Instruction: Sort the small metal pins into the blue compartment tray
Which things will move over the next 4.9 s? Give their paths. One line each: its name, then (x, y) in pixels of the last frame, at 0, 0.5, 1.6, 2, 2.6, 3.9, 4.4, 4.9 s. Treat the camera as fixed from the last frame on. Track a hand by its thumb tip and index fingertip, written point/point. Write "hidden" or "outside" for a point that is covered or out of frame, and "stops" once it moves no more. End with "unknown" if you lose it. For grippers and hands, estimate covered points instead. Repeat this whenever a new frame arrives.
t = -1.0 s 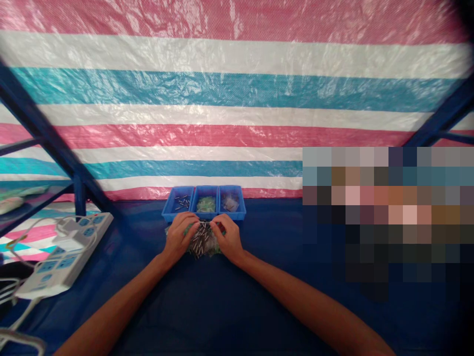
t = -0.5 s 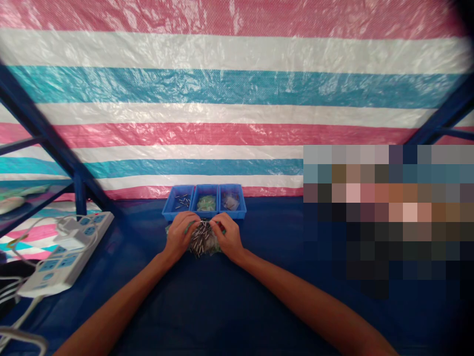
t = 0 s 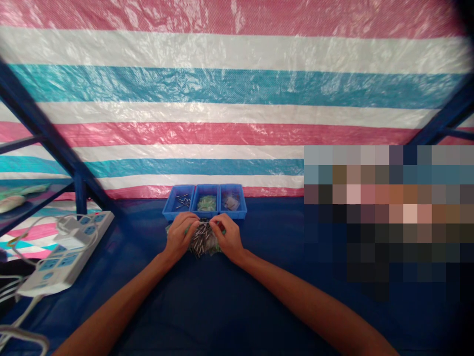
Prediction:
right hand: (212, 224)/(210, 227) (211, 226)/(208, 223) (212, 227)/(211, 217) (212, 228)/(207, 223) (212, 229)/(207, 226) (214, 225)/(210, 221) (210, 228)/(206, 226) (213, 224)/(209, 229)

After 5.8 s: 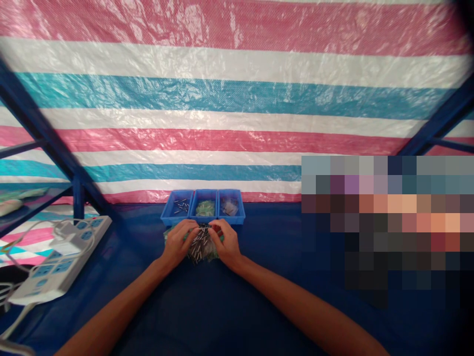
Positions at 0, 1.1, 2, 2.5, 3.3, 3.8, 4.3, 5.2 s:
left hand: (197, 230)/(200, 231) (192, 227)/(193, 233) (194, 228)/(194, 221) (199, 233)/(201, 229) (197, 231)/(199, 231) (195, 231)/(199, 233) (195, 230)/(196, 229) (187, 221)/(188, 219)
right hand: (211, 230)/(208, 228) (212, 229)/(211, 235) (212, 229)/(209, 233) (213, 229)/(212, 235) (213, 229)/(211, 232) (210, 231)/(207, 233) (215, 229)/(210, 232) (200, 243)/(205, 234)

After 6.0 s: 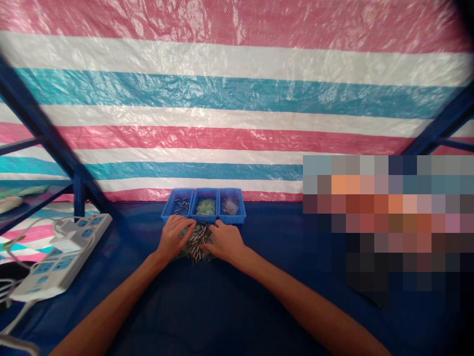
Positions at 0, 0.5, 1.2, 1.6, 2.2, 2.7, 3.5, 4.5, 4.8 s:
right hand: (200, 245)/(211, 234) (204, 240)/(210, 231) (211, 223)/(210, 226) (212, 222)/(210, 224) (212, 225)/(209, 224) (211, 226)/(209, 230) (212, 226)/(210, 230) (211, 227)/(208, 232) (214, 226)/(209, 222)

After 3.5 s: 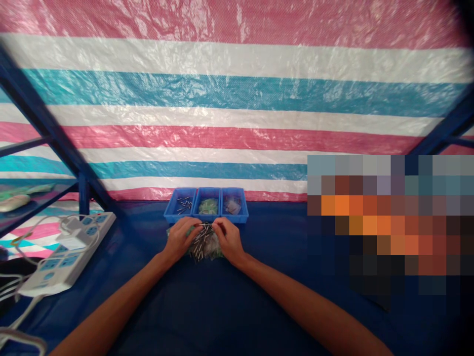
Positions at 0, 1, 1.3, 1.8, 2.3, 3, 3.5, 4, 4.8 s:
left hand: (200, 229)/(201, 225) (200, 230)/(202, 226) (194, 223)/(196, 221) (182, 212)/(182, 215) (193, 216)/(192, 217) (208, 236)/(205, 236) (202, 230)/(203, 231) (197, 227)/(200, 227) (200, 228)/(201, 224)
right hand: (215, 225)/(212, 229) (214, 226)/(211, 231) (216, 225)/(212, 221) (217, 225)/(210, 225) (216, 226)/(209, 227) (220, 225)/(213, 224) (220, 223)/(213, 220) (216, 224)/(213, 217) (215, 225)/(214, 228)

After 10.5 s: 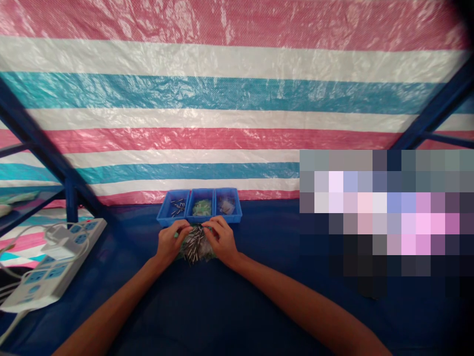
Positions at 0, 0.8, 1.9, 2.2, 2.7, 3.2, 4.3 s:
small bunch of metal pins: (190, 227) (192, 228) (175, 210) hidden hidden hidden hidden
left hand: (190, 228)/(189, 228) (191, 230)/(191, 226) (174, 217)/(175, 210) (172, 211)/(171, 202) (188, 228)/(194, 224) stops
right hand: (207, 230)/(201, 227) (202, 234)/(199, 231) (208, 228)/(204, 230) (207, 229)/(203, 230) (203, 231)/(202, 231) (202, 239)/(205, 235) (206, 233)/(206, 232)

